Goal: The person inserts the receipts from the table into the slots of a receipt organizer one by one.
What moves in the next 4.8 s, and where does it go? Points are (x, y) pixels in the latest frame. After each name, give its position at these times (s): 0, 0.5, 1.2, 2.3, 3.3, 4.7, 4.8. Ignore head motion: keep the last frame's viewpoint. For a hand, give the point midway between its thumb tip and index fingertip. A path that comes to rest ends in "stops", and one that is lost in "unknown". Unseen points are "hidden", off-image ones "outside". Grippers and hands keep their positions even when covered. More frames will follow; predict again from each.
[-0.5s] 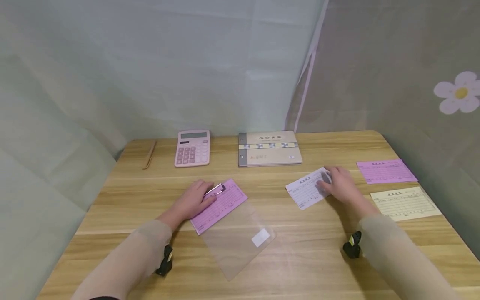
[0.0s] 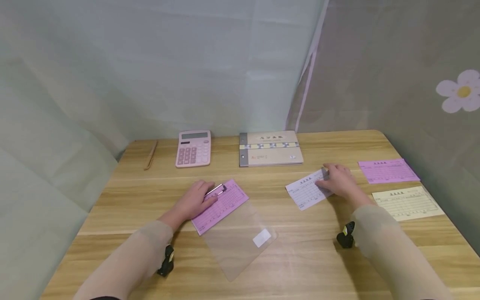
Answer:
white receipt: (310, 188) (309, 190) (298, 189) (248, 201) (233, 219) (226, 215) (224, 214)
right hand: (313, 173) (312, 175) (298, 174) (240, 184) (230, 199) (218, 226) (217, 227)

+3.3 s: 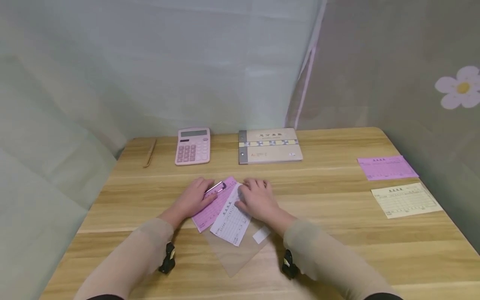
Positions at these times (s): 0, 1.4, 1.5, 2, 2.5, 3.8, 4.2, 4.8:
white receipt: (233, 217) (225, 212) (224, 212) (223, 211) (221, 209) (217, 205) stops
right hand: (229, 197) (218, 223) (217, 224) (216, 224) (216, 223) (214, 225) (222, 212) (301, 174)

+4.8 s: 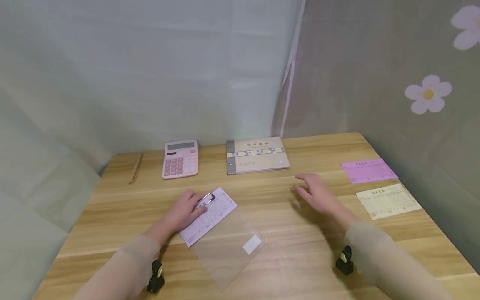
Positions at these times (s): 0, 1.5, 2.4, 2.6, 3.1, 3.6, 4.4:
yellow receipt: (389, 201) (363, 199) (303, 202) (301, 203) (298, 203) (289, 199) (237, 207)
right hand: (288, 182) (320, 190) (282, 196) (300, 190) (299, 193) (289, 186) (236, 200)

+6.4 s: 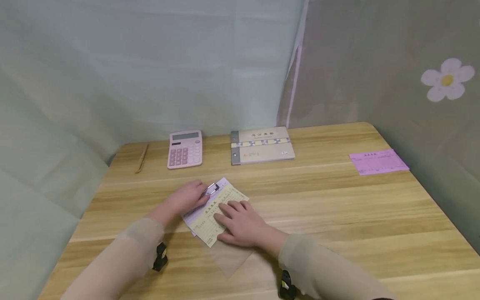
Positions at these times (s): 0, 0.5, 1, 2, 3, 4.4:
yellow receipt: (218, 215) hidden hidden (213, 207) stops

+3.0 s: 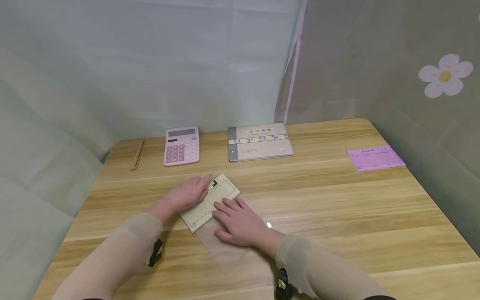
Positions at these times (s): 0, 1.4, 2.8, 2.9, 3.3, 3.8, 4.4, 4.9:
pink receipt: (376, 157) (377, 157) (323, 172) (322, 172) (313, 180) (308, 184) (291, 195) (293, 193)
right hand: (205, 222) (339, 168) (302, 187) (308, 181) (308, 186) (307, 184) (291, 179) (290, 177)

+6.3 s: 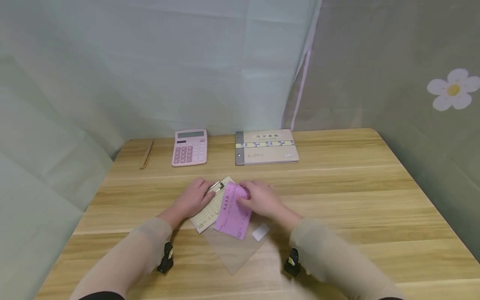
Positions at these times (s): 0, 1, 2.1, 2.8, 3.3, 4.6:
pink receipt: (235, 210) (225, 208) (221, 210) (217, 206) stops
right hand: (230, 192) (214, 225) (211, 224) stops

